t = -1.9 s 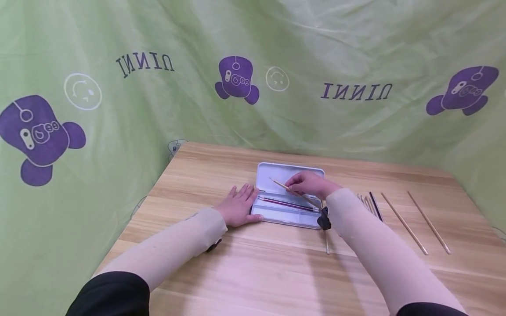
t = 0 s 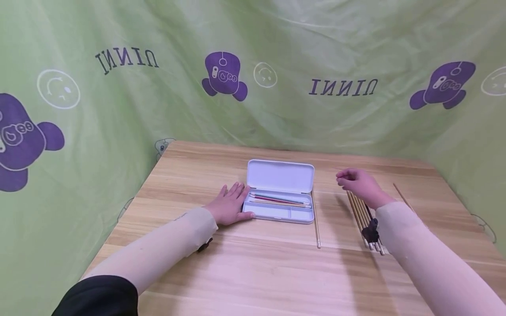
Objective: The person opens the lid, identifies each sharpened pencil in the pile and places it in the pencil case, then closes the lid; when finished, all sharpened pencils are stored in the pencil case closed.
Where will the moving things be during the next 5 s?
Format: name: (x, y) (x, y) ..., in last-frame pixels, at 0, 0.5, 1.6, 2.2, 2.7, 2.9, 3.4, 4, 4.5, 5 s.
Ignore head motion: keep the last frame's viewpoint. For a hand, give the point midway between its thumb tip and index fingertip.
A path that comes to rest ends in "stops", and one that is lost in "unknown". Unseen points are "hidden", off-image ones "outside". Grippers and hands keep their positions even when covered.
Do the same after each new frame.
sharpened wooden pencil: (364, 217) (364, 217) (364, 217) (360, 219) (354, 201) (346, 197) (331, 190) (308, 186) (290, 192) (286, 195)
right hand: (338, 180) (360, 196) (360, 207) (357, 206) (352, 186) (346, 182) (332, 177) (305, 178) (282, 186) (278, 193)

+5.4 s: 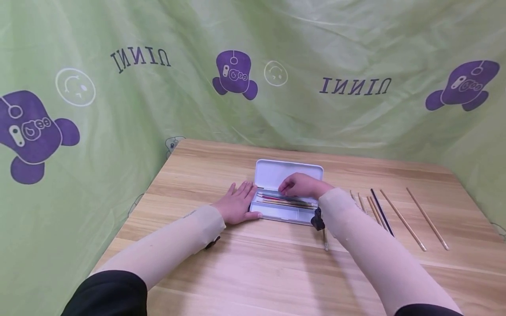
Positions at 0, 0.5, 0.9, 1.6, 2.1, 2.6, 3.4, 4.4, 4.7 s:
sharpened wooden pencil: (368, 223) (368, 223) (368, 223) (368, 223) (368, 223) (368, 223) (363, 222) (309, 189) (301, 189)
right hand: (284, 195) (307, 185) (334, 181) (370, 192) (365, 203) (359, 208) (356, 207) (298, 179) (288, 181)

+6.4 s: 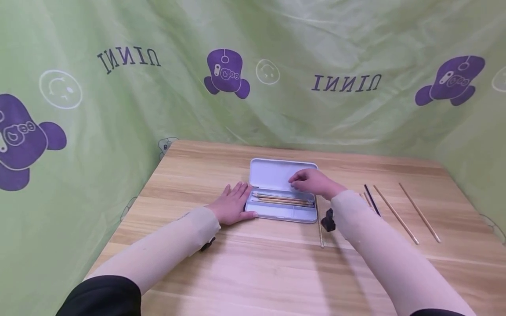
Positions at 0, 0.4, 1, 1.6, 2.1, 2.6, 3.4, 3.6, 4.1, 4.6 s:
sharpened wooden pencil: (352, 220) (352, 220) (352, 220) (352, 220) (350, 216) (344, 209) (308, 188) (297, 187) (285, 194) (283, 201)
right hand: (292, 185) (312, 182) (343, 188) (341, 199) (344, 207) (338, 197) (297, 179) (289, 183) (277, 193) (276, 194)

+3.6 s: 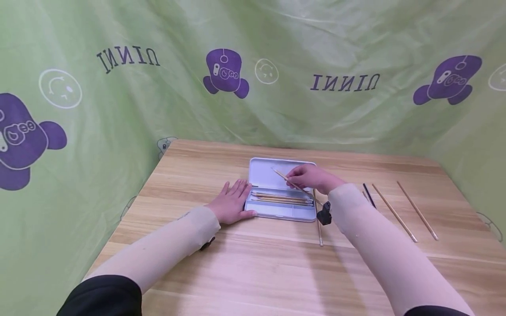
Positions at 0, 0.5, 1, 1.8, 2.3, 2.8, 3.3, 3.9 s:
sharpened wooden pencil: (296, 186) (284, 193) (282, 200) (283, 200) (283, 200) (283, 200) (283, 200) hidden
right hand: (288, 182) (276, 192) (276, 193) (314, 191) (317, 201) stops

